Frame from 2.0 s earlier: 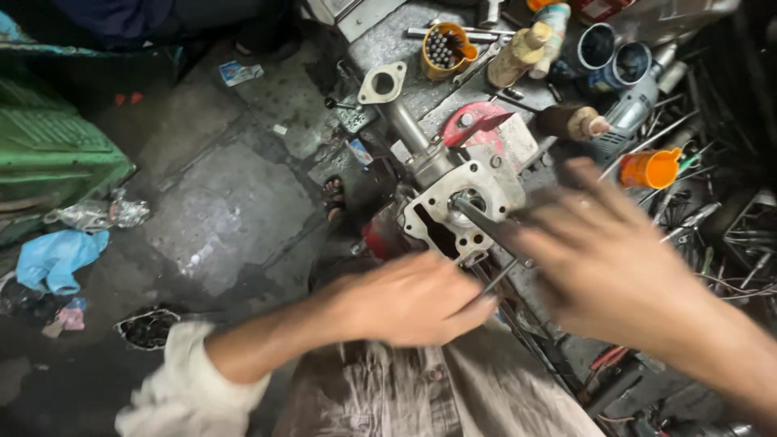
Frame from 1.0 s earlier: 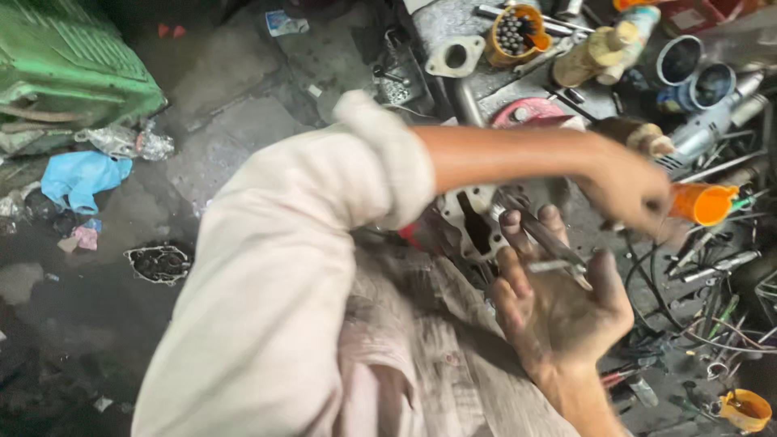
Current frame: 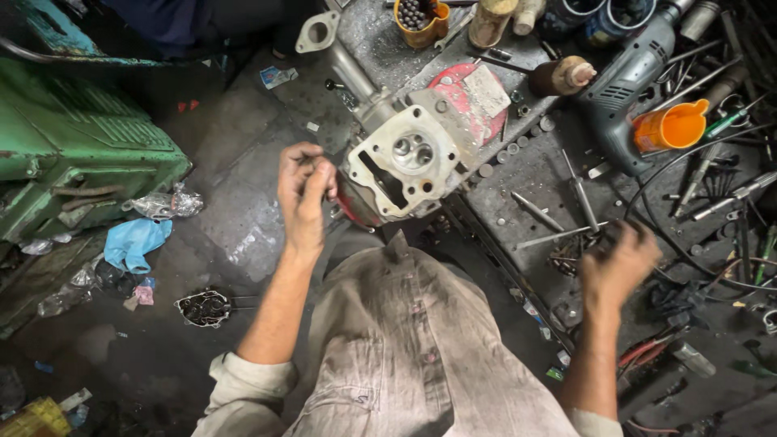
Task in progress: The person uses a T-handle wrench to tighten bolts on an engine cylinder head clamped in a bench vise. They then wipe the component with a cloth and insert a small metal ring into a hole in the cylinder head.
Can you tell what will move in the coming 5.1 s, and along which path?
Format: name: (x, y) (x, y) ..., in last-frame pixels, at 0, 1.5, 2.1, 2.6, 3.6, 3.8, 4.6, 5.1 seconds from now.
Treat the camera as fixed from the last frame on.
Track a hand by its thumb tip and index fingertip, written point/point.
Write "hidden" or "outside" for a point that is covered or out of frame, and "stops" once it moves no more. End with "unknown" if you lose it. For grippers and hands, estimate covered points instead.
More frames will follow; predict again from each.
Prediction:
dark grey rag: (611, 240) (479, 142) (697, 253) (606, 232) stops
steel engine valve: hidden hidden hidden hidden hidden hidden (695, 198) (449, 143)
left hand: (323, 167)/(316, 153) (274, 156)/(282, 151) (286, 76)/(297, 87) (267, 85)/(286, 88) (270, 100)/(287, 95) (297, 108)/(314, 104) (349, 135)/(344, 101) (359, 136)/(368, 100)
right hand: (597, 252)/(622, 222) (461, 171)/(440, 134) (635, 283)/(748, 287) (417, 279)/(424, 275) (479, 221)/(508, 187) (523, 220)/(538, 198) (725, 165)/(722, 178) (447, 154)/(470, 149)

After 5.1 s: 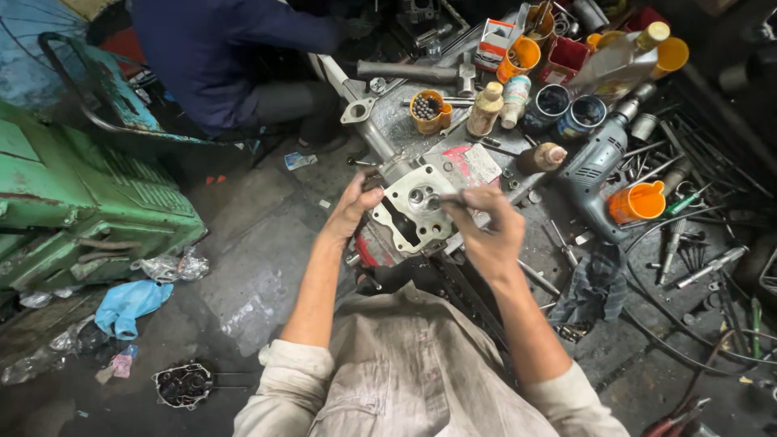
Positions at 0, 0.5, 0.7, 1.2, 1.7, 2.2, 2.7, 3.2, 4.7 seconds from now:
steel engine valve: (452, 198) (433, 199) (448, 204) (433, 203) (431, 205) hidden hidden hidden hidden
left hand: (379, 192)/(386, 169) (381, 197)/(396, 165) (378, 199)/(395, 171) (380, 200)/(399, 173) (377, 197)/(402, 170) (376, 204)/(398, 164) (381, 203)/(390, 166) (383, 210)/(384, 168) (363, 228)/(341, 202)
right hand: (450, 208)/(468, 202) (435, 199)/(445, 204) (435, 222)/(436, 213) (422, 229)/(429, 213) (411, 231)/(427, 210) (409, 222)/(424, 208) (412, 210)/(407, 182) (423, 213)/(420, 185) (554, 387)/(558, 390)

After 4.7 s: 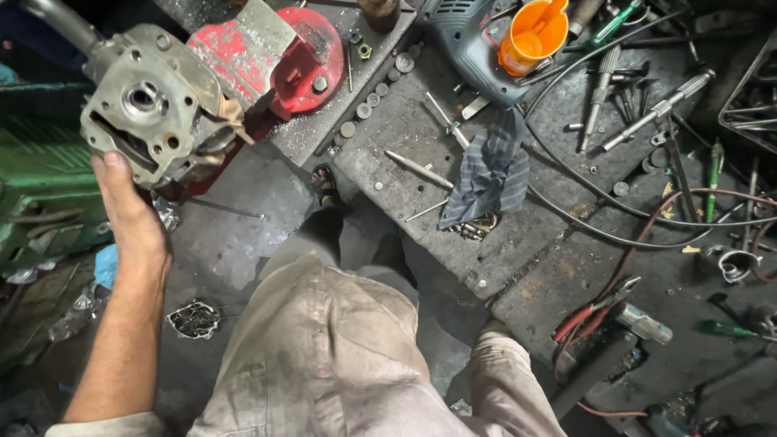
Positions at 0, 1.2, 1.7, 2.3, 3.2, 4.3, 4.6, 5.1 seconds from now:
pink cloth: hidden (275, 317) (222, 344) (208, 337) (237, 313) (262, 218) (357, 150) (417, 114)
steel engine valve: hidden (215, 404) (248, 357) (232, 361) (296, 363) (366, 381) (425, 371) (428, 297)
left hand: (109, 155)/(108, 123) (273, 285)/(294, 268) (233, 319)/(252, 298) (232, 325)/(247, 307) (270, 310)/(280, 303) (304, 229)/(315, 208) (378, 149)/(378, 100) (399, 213)/(412, 196)
right hand: (484, 283)/(489, 285) (203, 414)/(211, 403) (255, 389)/(250, 385) (243, 357)/(224, 365) (303, 407)/(308, 401) (380, 418)/(376, 413) (406, 361)/(412, 356) (440, 289)/(439, 255)

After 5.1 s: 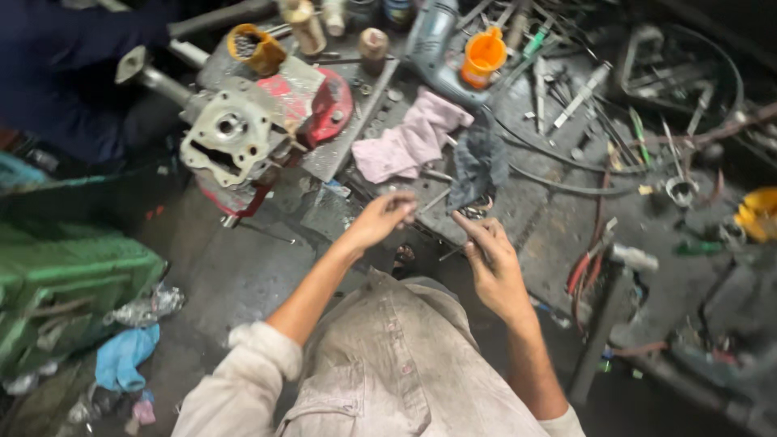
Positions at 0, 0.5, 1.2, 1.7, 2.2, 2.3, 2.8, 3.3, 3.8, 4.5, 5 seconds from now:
steel engine valve: (455, 251) (348, 144) (266, 124) (250, 135) (248, 137) (248, 135) (235, 129) (239, 130) (247, 134) hidden hidden
left hand: (414, 203)/(420, 192) (341, 292)/(341, 282) (215, 156)/(231, 135) (217, 145)/(247, 123) (216, 143)/(246, 127) (215, 141)/(246, 129) (207, 135)/(243, 119) (221, 137)/(240, 121) (221, 115)/(249, 122) (216, 104)/(256, 114) (201, 100)/(243, 106)
right hand: (463, 243)/(457, 215) (339, 154)/(357, 145) (265, 127)/(265, 130) (250, 166)/(246, 146) (246, 155)/(250, 144) (249, 155)/(248, 141) (243, 150)/(238, 135) (243, 166)/(245, 140) (255, 151)/(251, 138) (250, 147)/(235, 122) (161, 64)/(142, 24)

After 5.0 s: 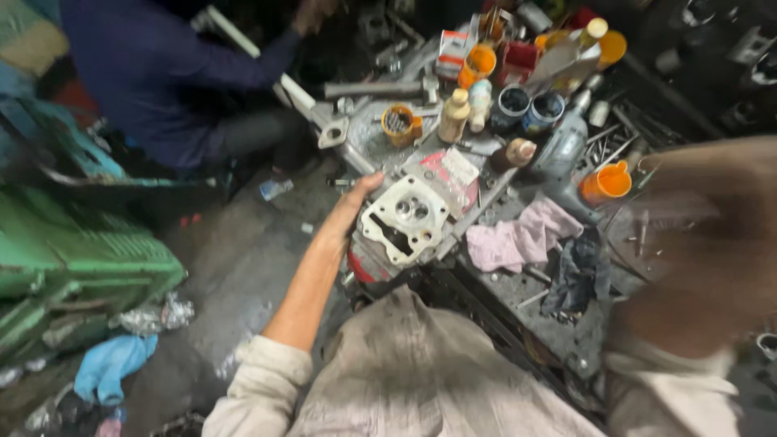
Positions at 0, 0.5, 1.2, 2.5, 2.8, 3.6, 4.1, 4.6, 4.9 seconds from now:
pink cloth: (522, 237) (522, 237) (533, 235) (549, 237) (539, 240) (532, 236) (524, 235) stops
steel engine valve: hidden hidden hidden (534, 285) (537, 317) (550, 307) (560, 301) (505, 267) (500, 275)
left hand: (377, 174)/(395, 180) (329, 268)/(330, 278) (493, 278)/(492, 252) (552, 264)/(561, 267) (540, 240)/(550, 232) (533, 217)/(535, 202) (513, 259)/(507, 225) (504, 285)/(512, 278) (498, 286)/(500, 273)
right hand: (555, 224)/(546, 187) (551, 250)/(547, 245) (534, 250)/(533, 238) (532, 283)/(539, 285) (550, 340)/(549, 340) (551, 333)/(550, 330) (568, 317)/(552, 319) (508, 289)/(524, 288) (507, 255)/(519, 243)

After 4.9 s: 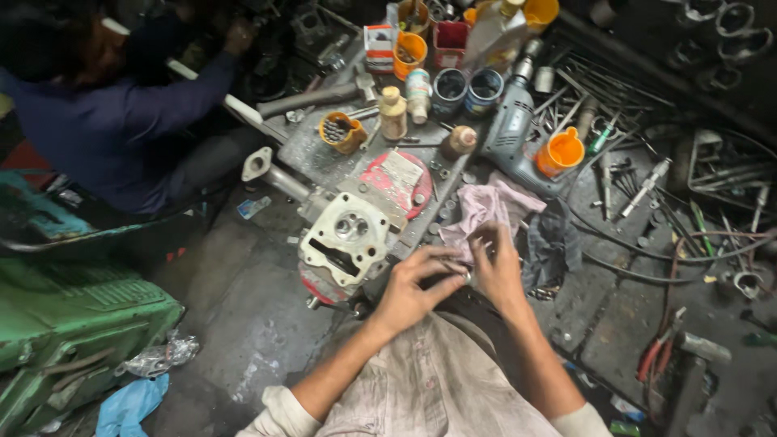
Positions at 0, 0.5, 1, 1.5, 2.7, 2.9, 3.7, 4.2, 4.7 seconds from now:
steel engine valve: (459, 272) (425, 327) (345, 310) (312, 287) (293, 286) (294, 286) (263, 291) (262, 273) (263, 263)
brown oil squeeze bottle: (458, 142) (458, 142) (465, 134) (396, 150) (381, 156) (382, 150) (466, 133) (455, 141) (455, 141)
left hand: (458, 283)/(459, 269) (428, 334)/(434, 322) (352, 313)/(351, 303) (323, 293)/(323, 283) (305, 293)/(307, 286) (307, 292)/(308, 282) (275, 291)/(271, 282) (275, 271)/(272, 263) (275, 262)/(272, 254)
right hand: (472, 244)/(482, 229) (475, 221)/(476, 205) (434, 132)/(495, 99) (396, 166)/(366, 174) (383, 173)/(357, 197) (383, 170)/(354, 192) (444, 140)/(472, 98) (456, 155)/(495, 119) (467, 220)/(471, 214)

